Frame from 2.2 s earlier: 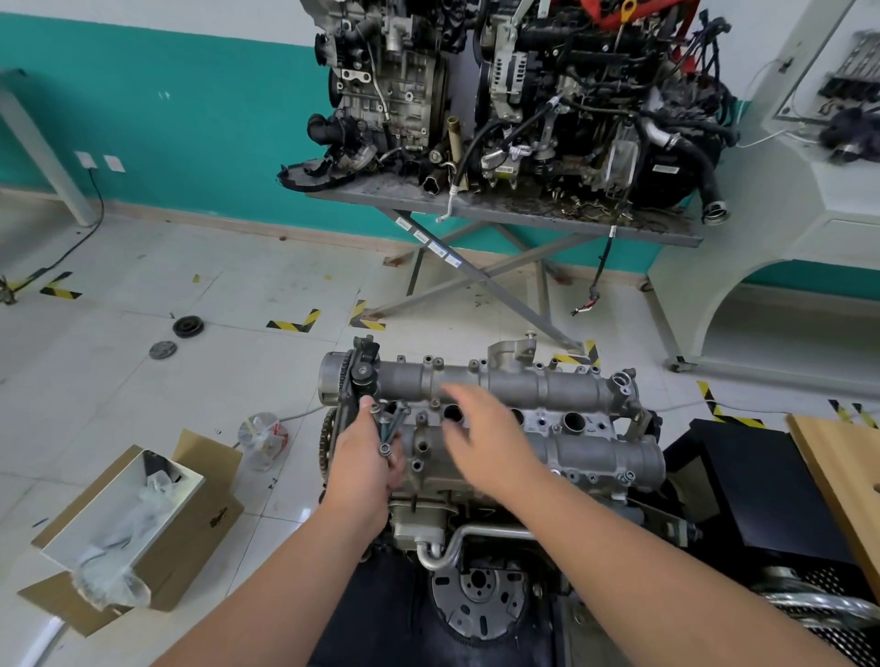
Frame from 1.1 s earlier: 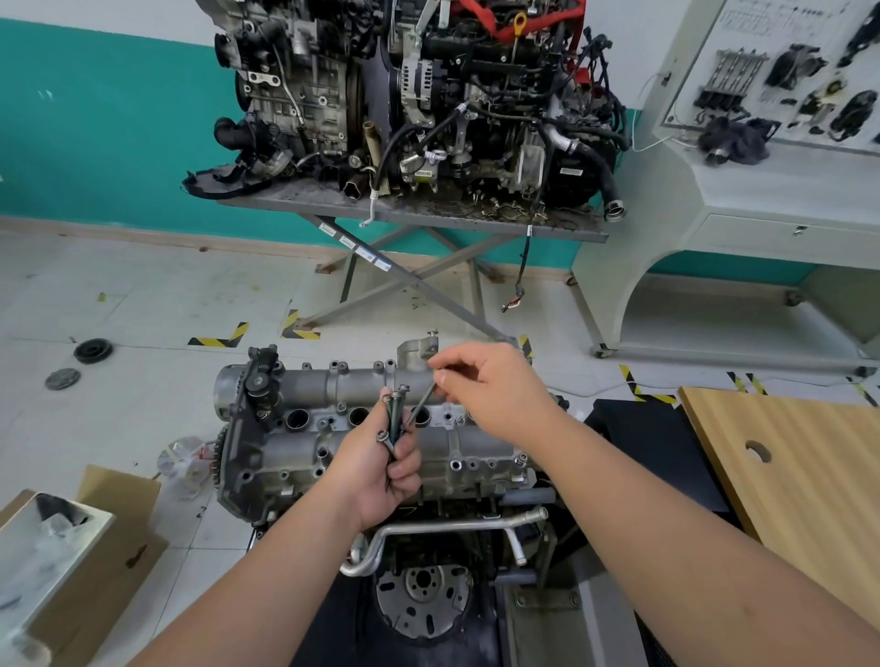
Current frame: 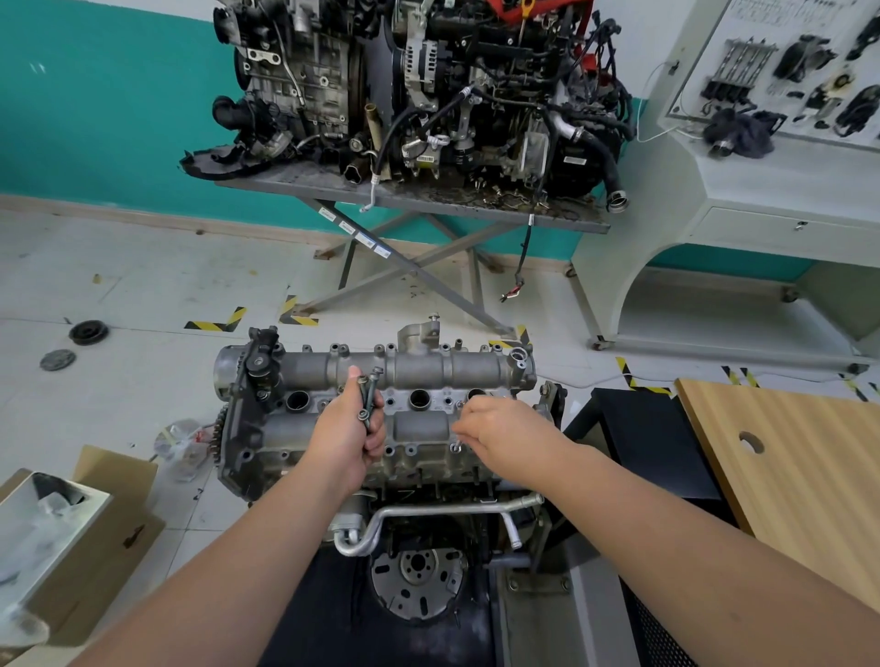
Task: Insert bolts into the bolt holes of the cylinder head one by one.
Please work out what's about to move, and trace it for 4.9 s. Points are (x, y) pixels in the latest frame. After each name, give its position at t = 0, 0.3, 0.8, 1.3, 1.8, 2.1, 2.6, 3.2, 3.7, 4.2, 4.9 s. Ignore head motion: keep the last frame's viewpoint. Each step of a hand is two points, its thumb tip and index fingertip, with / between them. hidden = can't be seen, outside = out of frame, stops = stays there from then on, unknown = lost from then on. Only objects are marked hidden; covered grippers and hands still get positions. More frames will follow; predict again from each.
bunch of long steel bolts: (367, 399) (373, 391) (386, 386) (375, 385) (375, 384) (375, 384) (375, 389) (359, 408) (297, 385) (289, 386) (290, 398)
long steel bolt: hidden hidden hidden hidden hidden hidden hidden hidden (383, 405) (380, 443) (380, 458)
left hand: (352, 365)/(382, 403) (356, 360)/(386, 395) (371, 355)/(398, 393) (361, 355)/(389, 391) (361, 356)/(390, 392) (362, 356)/(388, 391) (362, 356)/(388, 393) (359, 370)/(374, 418) (294, 339)/(318, 383) (275, 344)/(305, 384) (282, 364)/(304, 403)
right hand: (462, 429)/(455, 437) (458, 443)/(451, 451) (463, 440)/(468, 452) (449, 441)/(465, 445) (442, 446)/(467, 444) (446, 438)/(462, 437) (433, 433)/(461, 436) (369, 380)/(353, 380) (394, 393)/(390, 397) (391, 427)/(388, 436) (395, 450)/(399, 455)

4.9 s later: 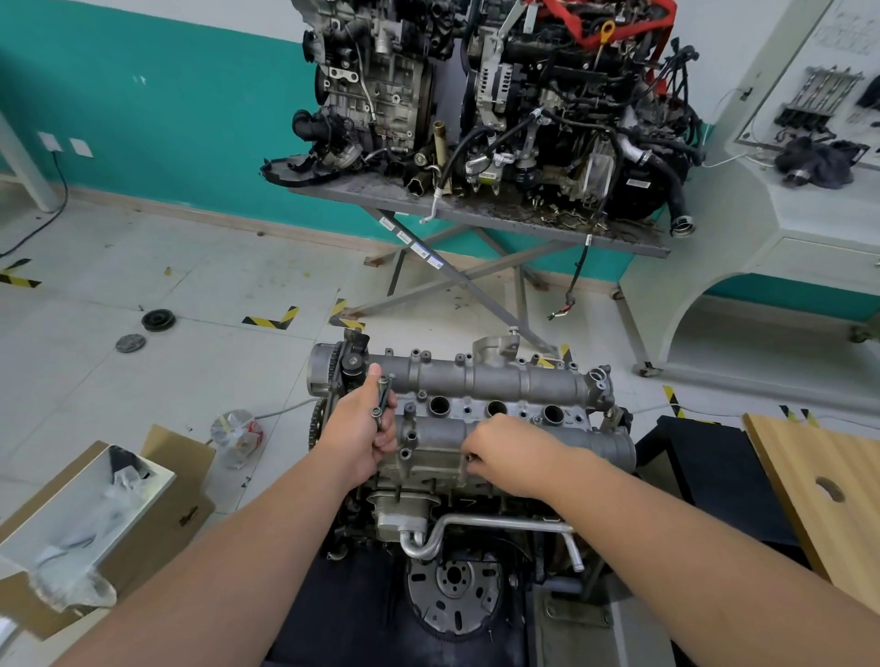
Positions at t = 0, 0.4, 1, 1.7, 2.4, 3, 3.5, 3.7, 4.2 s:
bunch of long steel bolts: (382, 399) (380, 401) (382, 400) (382, 398) (384, 426) (310, 410) (297, 403) (300, 401) (312, 407)
left hand: (377, 365)/(395, 404) (376, 365)/(394, 405) (378, 365)/(395, 405) (378, 365)/(394, 404) (392, 383)/(401, 432) (307, 366)/(331, 407) (289, 365)/(315, 398) (292, 364)/(319, 398) (306, 366)/(330, 406)
right hand: (476, 459)/(479, 464) (465, 449)/(491, 461) (448, 443)/(485, 456) (480, 457)/(479, 470) (402, 401)/(391, 405) (405, 425)/(401, 430) (401, 424)/(403, 430) (403, 440)/(408, 450) (405, 444)/(396, 445)

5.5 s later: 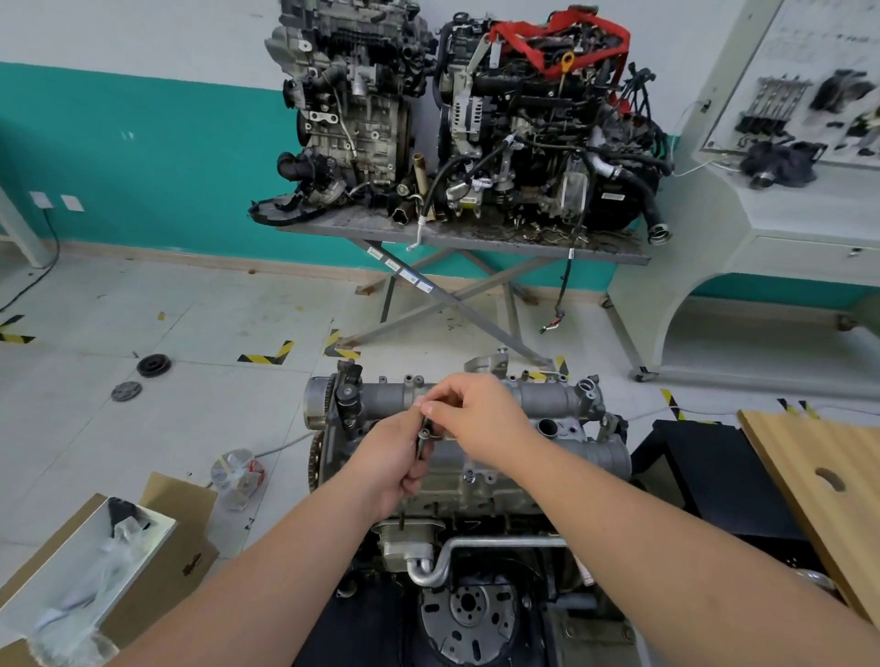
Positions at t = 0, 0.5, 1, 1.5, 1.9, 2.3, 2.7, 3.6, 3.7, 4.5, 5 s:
bunch of long steel bolts: (422, 435) (486, 390) (504, 411) (487, 407) (465, 394) (457, 410) (458, 411) hidden hidden hidden hidden
long steel bolt: hidden (580, 363) (552, 357) (517, 374) (508, 375) (509, 375) (509, 374) (515, 369) (515, 369) hidden hidden
left hand: (423, 400)/(440, 434) (484, 358)/(495, 386) (498, 374)/(508, 401) (476, 372)/(495, 395) (460, 361)/(473, 384) (454, 374)/(462, 400) (456, 375)/(465, 401) (449, 369)/(464, 395) (444, 368)/(455, 396) (389, 368)/(404, 390) (387, 370)/(401, 391)
right hand: (421, 404)/(416, 407) (587, 334)/(584, 338) (563, 336)/(558, 331) (518, 361)/(523, 372) (517, 370)/(516, 380) (511, 366)/(521, 375) (518, 374)/(523, 382) (454, 404)/(442, 401) (455, 394)/(446, 397) (468, 358)/(479, 373) (473, 369)/(480, 376)

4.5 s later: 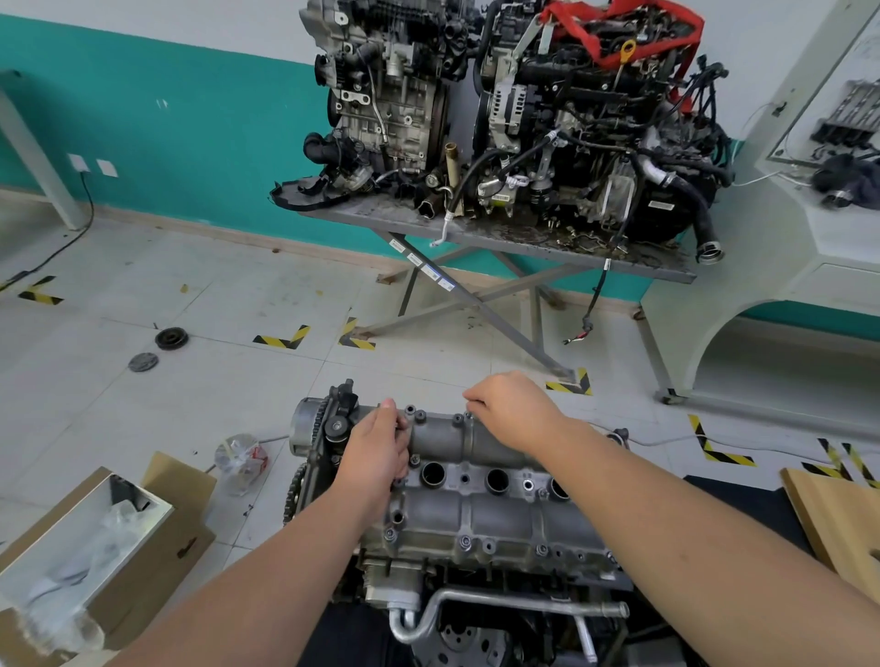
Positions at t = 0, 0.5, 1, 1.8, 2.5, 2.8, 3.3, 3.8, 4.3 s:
bunch of long steel bolts: hidden hidden hidden hidden hidden (403, 438) (394, 466) hidden hidden
long steel bolt: hidden hidden hidden hidden hidden hidden hidden (435, 376) (414, 398)
left hand: (387, 400)/(401, 428) (385, 402)/(397, 429) (383, 402)/(395, 429) (381, 402)/(394, 430) (383, 403)/(395, 428) (403, 401)/(418, 426) (400, 399)/(417, 414) (388, 419)/(387, 450) (383, 418)/(384, 447)
right hand: (478, 397)/(489, 415) (483, 407)/(490, 418) (485, 407)/(488, 416) (482, 404)/(470, 405) (457, 394)/(479, 409) (416, 407)/(415, 409) (402, 423)/(409, 436) (456, 357)/(448, 361) (420, 381)/(418, 385)

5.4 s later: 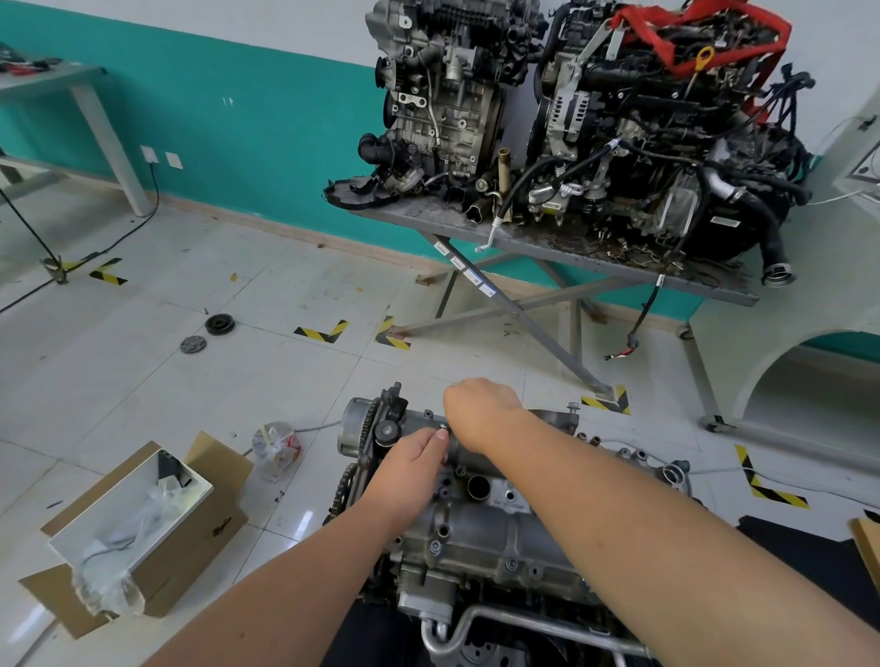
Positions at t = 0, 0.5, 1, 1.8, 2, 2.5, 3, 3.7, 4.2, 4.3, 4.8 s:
long steel bolt: hidden hidden hidden (591, 482) (586, 504) (572, 508) (572, 507) hidden hidden hidden hidden
long steel bolt: hidden hidden hidden (528, 462) (522, 476) (519, 489) (510, 493) hidden hidden hidden hidden
left hand: (441, 429)/(438, 464) (440, 428)/(440, 461) (454, 416)/(456, 449) (508, 465)/(534, 461) (515, 480)/(530, 469) (515, 493)/(518, 494) (513, 474)/(517, 465) (515, 486)/(511, 488) (519, 500)/(512, 494) (520, 501)/(513, 496) (514, 503)/(510, 496)
right hand: (470, 414)/(460, 411) (463, 413)/(465, 412) (466, 383)/(466, 408) (591, 477)/(588, 462) (591, 493)/(586, 494) (586, 506)/(571, 512) (587, 503)/(570, 506) (589, 502)/(568, 503) (598, 516)/(584, 523) (601, 519)/(584, 522) (603, 524)/(578, 514)

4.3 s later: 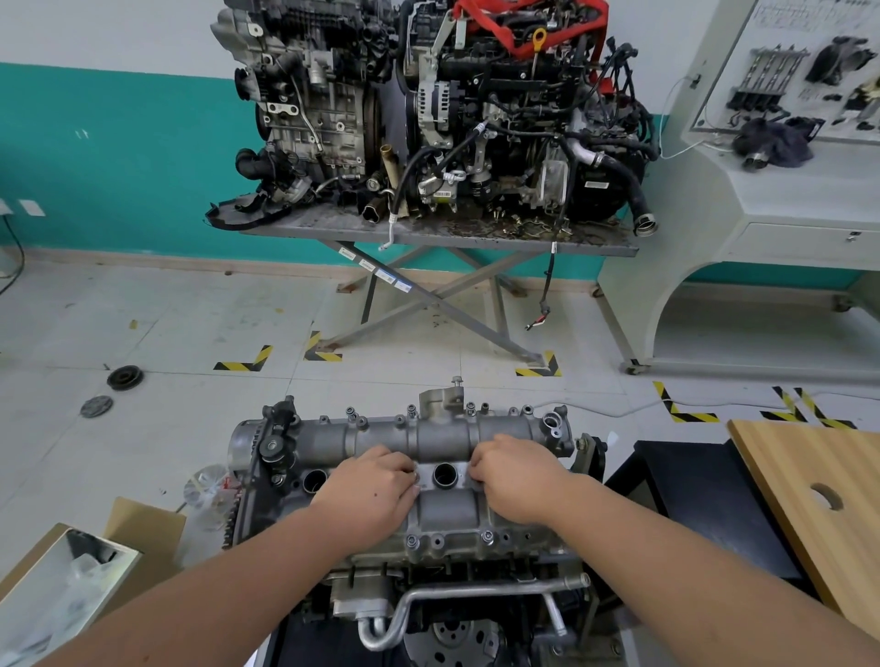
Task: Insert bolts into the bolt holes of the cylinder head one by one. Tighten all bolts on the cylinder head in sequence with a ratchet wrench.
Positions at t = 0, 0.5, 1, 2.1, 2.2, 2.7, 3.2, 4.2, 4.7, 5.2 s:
red-handled ratchet wrench: hidden hidden hidden outside outside outside outside outside (710, 400) (696, 437)
steel extension bar with bit: hidden hidden hidden outside outside outside outside outside (586, 392) (609, 451)
left hand: (419, 480)/(418, 478) (414, 484)/(415, 478) (420, 483)/(416, 478) outside outside outside outside outside (578, 317)/(597, 328) (608, 394)/(618, 398)
right hand: (495, 477)/(485, 484) (498, 481)/(480, 478) (504, 487)/(478, 481) outside outside outside outside outside (660, 308)/(639, 322) (652, 355)/(632, 348)

